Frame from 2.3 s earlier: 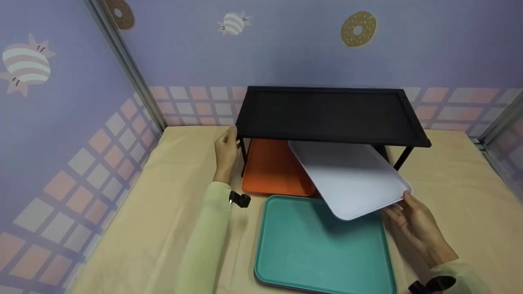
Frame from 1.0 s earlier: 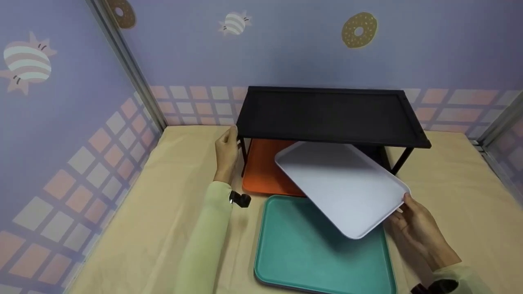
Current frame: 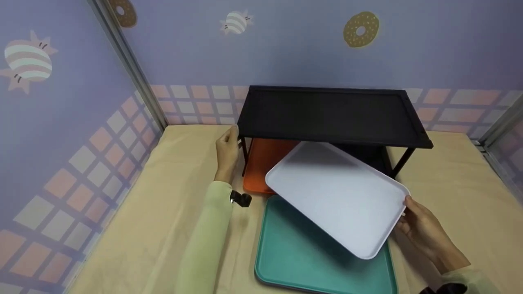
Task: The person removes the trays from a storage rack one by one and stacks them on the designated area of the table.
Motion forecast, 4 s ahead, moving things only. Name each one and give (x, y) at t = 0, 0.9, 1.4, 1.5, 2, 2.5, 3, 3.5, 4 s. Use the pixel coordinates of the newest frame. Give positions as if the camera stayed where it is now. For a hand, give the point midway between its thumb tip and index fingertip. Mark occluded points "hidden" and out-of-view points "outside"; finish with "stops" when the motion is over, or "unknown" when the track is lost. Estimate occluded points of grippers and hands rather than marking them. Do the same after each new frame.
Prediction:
pale lavender tray: (337, 195) (331, 213) (330, 225) (329, 228) (330, 234) (332, 240) (330, 242) stops
right hand: (395, 194) (391, 201) (389, 209) (388, 210) (387, 214) (383, 214) (382, 210) stops

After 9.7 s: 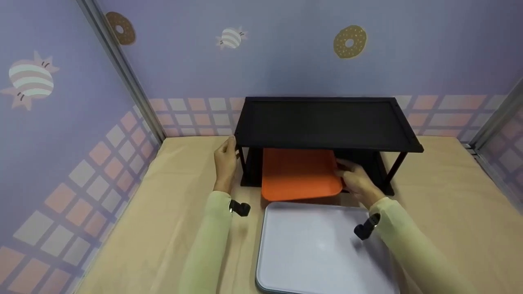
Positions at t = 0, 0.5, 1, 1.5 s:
orange tray: (300, 167) (310, 176) (319, 184) (328, 192)
right hand: (332, 162) (343, 167) (355, 172) (365, 173)

